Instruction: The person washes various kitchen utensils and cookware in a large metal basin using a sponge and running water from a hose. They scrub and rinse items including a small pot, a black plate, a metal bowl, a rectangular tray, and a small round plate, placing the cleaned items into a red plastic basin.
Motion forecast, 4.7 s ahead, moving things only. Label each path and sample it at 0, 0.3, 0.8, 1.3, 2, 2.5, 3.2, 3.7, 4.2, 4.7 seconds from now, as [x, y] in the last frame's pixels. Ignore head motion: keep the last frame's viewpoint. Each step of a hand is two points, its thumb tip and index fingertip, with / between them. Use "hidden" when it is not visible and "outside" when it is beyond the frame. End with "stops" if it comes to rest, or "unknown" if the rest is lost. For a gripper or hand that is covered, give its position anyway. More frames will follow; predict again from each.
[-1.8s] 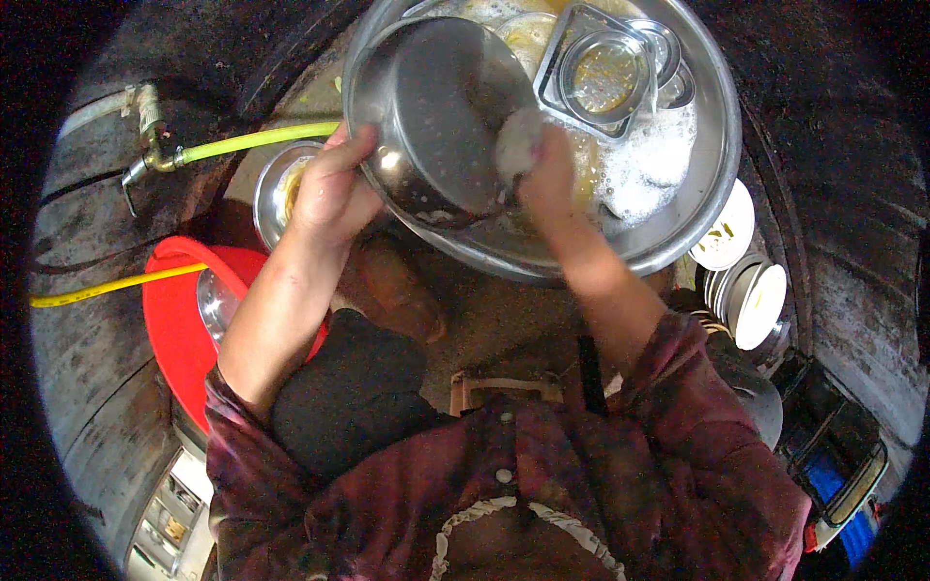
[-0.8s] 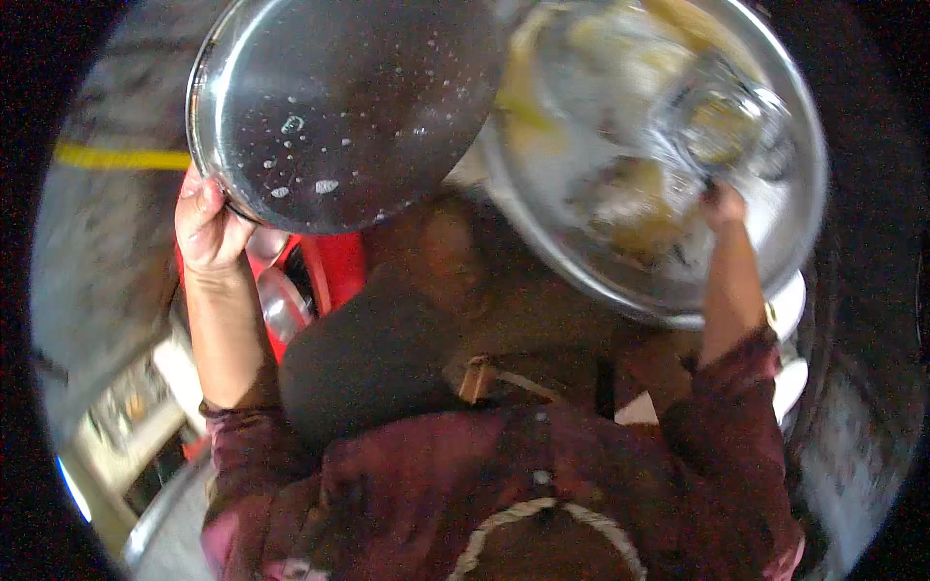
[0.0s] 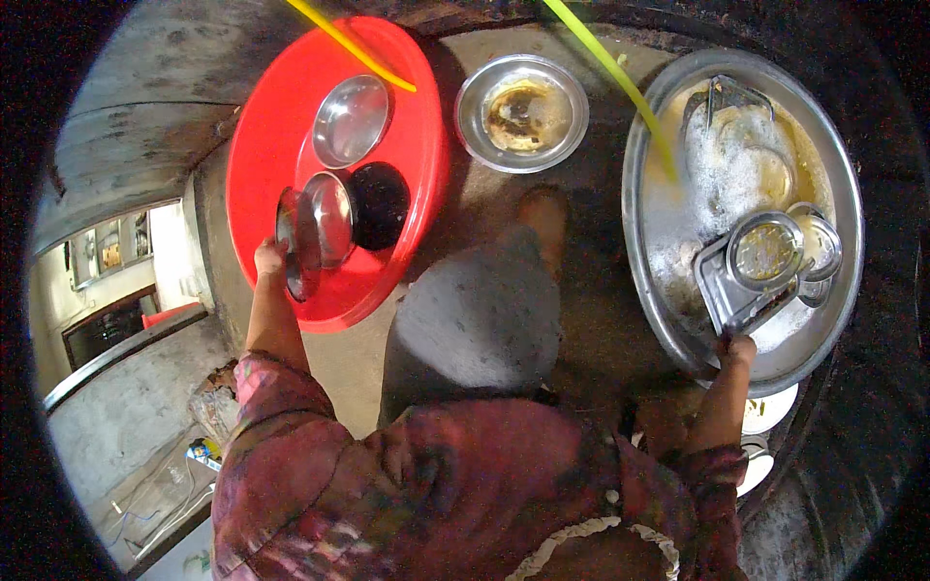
round steel bowl: [295, 244] [312, 204] [389, 148] [411, 118] stops
grey dishcloth: hidden hidden hidden hidden [699, 258] [683, 270] [704, 193] [687, 272] [699, 243] [722, 242]
rectangular steel tray: [744, 283] [744, 290] [714, 265] [705, 181] [702, 182] [688, 183] [701, 232] [699, 193] [709, 209] [698, 217]
left hand: [298, 228]/[299, 229] [295, 195]/[295, 197] [390, 190]/[388, 190] [655, 169]/[656, 168] [644, 154]/[651, 152] [639, 158]/[648, 157] [657, 203]/[670, 196] [655, 181]/[664, 172] [660, 187]/[673, 177] [660, 182]/[689, 150]
right hand: [734, 337]/[735, 343] [736, 336]/[738, 341] [717, 310]/[710, 305] [661, 234]/[641, 226] [694, 282]/[711, 269] [684, 281]/[697, 270] [704, 208]/[711, 193] [694, 265]/[699, 259] [696, 254]/[699, 246] [717, 273]/[724, 260]

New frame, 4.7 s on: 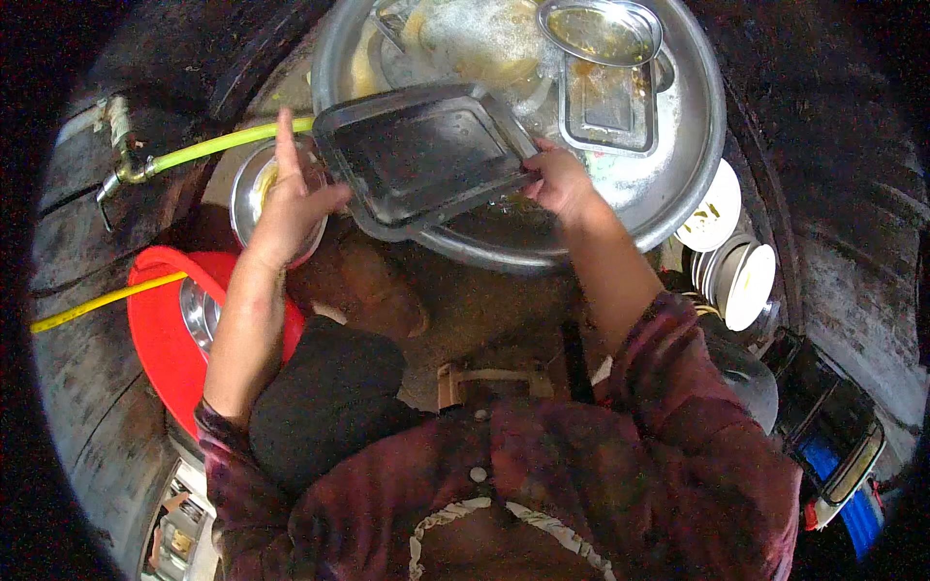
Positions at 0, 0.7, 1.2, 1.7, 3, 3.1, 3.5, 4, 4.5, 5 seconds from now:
grey dishcloth: [509, 128] [490, 143] [474, 157] [474, 128] hidden hidden hidden [434, 166] [496, 118] [413, 163]
rectangular steel tray: [424, 157] [381, 135] [377, 148] [406, 168] [243, 397] stops
rectangular steel tray: [609, 102] [609, 102] [609, 102] [609, 102] [388, 155] [371, 149] [343, 119] [361, 136] [369, 168] [382, 122]
left hand: [350, 182]/[346, 126] [301, 147]/[315, 136] [327, 154]/[342, 138] [337, 167]/[353, 142] [199, 366]/[195, 359] [196, 316]/[204, 293] [355, 168]/[363, 154] [365, 181]/[370, 162] [380, 206]/[392, 183] [381, 181]/[388, 160]
right hand: [531, 159]/[528, 139] [533, 201]/[531, 190] [469, 160]/[465, 134] [466, 126]/[480, 111] [504, 175]/[492, 178] [478, 178]/[466, 179] [471, 170]/[476, 157] [441, 179]/[445, 150] [508, 138]/[506, 128] [424, 205]/[417, 173]

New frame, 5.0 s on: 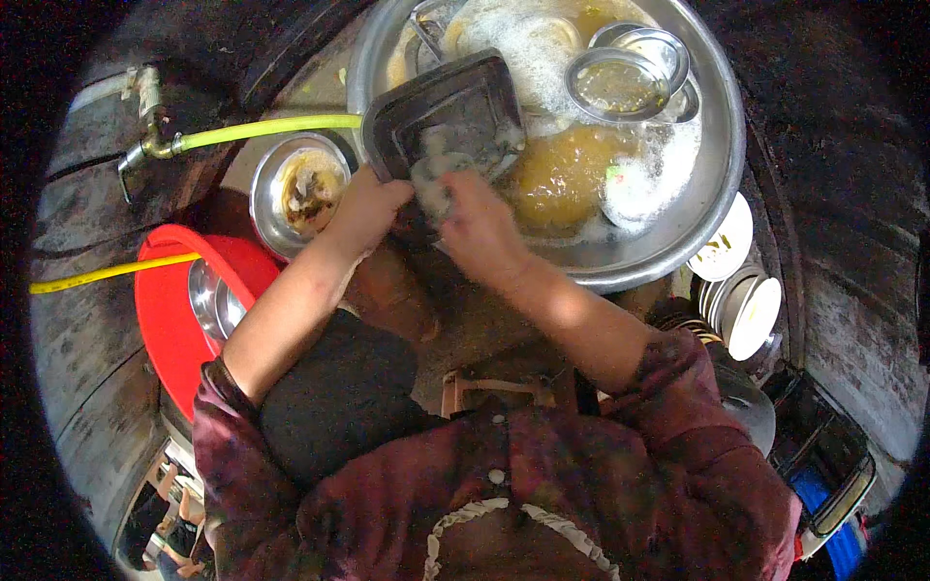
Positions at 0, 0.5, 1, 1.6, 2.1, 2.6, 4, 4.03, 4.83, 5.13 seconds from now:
grey dishcloth: [443, 171] [562, 205] [436, 136] [450, 176] [538, 207] stops
rectangular steel tray: [443, 134] [456, 153] [467, 172] [442, 137] [326, 153] [202, 391] hidden hidden hidden hidden
small round steel plate: hidden hidden hidden hidden hidden hidden [556, 167] [557, 167] [452, 151] [443, 162]
left hand: [411, 186]/[419, 166] [412, 193]/[421, 170] [417, 201]/[429, 179] [398, 182]/[402, 157] [233, 216]/[224, 186] [215, 431]/[218, 424] [400, 191]/[410, 184] [400, 190]/[410, 183] [400, 180]/[409, 168] [401, 183]/[413, 172]
right hand: [452, 214]/[448, 182] [563, 198]/[568, 186] [435, 166]/[421, 146] [440, 220]/[427, 203] [595, 199]/[606, 189] [615, 208]/[617, 205] [603, 158]/[608, 158] [602, 155]/[608, 156] [525, 161]/[520, 160] [556, 214]/[560, 208]

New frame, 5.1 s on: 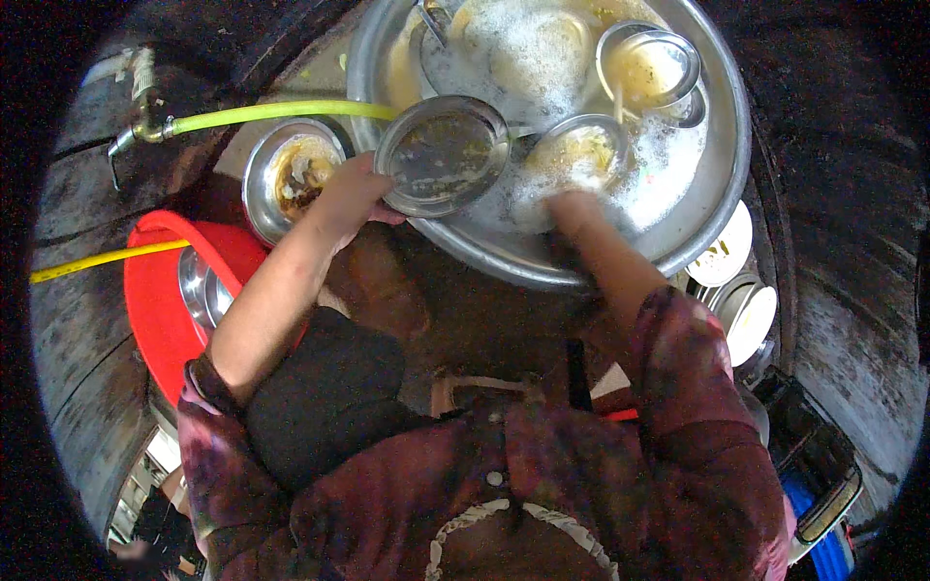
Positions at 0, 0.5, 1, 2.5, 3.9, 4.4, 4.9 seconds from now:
grey dishcloth: [535, 206] [401, 161] [575, 174] [526, 203] stops
small round steel plate: [442, 155] [470, 161] [459, 168] [479, 148] [292, 160] [205, 405] [249, 392]
left hand: [398, 176]/[410, 164] [418, 173]/[425, 156] [418, 185]/[426, 171] [410, 189]/[424, 170] [224, 230]/[231, 194] [205, 430]/[201, 423] [246, 397]/[250, 400]
right hand: [553, 211]/[557, 205] [421, 201]/[418, 166] [561, 191]/[567, 187] [552, 125]/[541, 132] [589, 176]/[599, 170] [583, 169]/[591, 159] [590, 185]/[595, 182]

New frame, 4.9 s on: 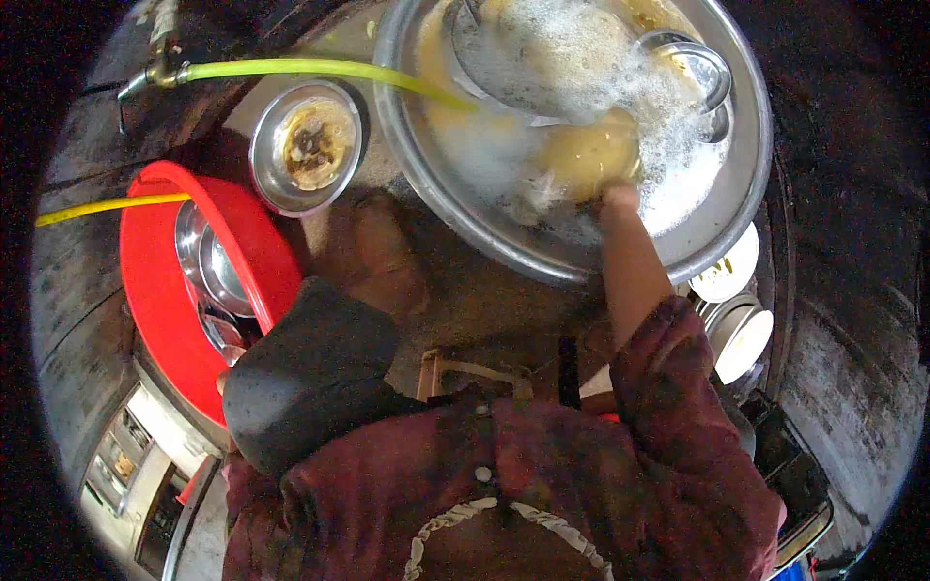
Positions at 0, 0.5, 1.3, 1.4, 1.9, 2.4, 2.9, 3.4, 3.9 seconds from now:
small round steel plate: [593, 157] [583, 167] [690, 179] [687, 173] [634, 153] [609, 165] [608, 164] [598, 166] [658, 174]
left hand: [230, 360]/[233, 364] [242, 190]/[250, 179] [435, 174]/[435, 176] [431, 169]/[433, 172] [412, 162]/[414, 166] [409, 156]/[414, 160] [403, 164]/[407, 164] [411, 160]/[414, 162] [414, 160]/[418, 165]
right hand: [603, 186]/[608, 184] [604, 192]/[606, 193] [723, 183]/[730, 182] [724, 175]/[730, 173] [591, 135]/[592, 137] [583, 115]/[579, 119] [646, 177]/[667, 176] [655, 186]/[661, 187] [706, 170]/[712, 170]

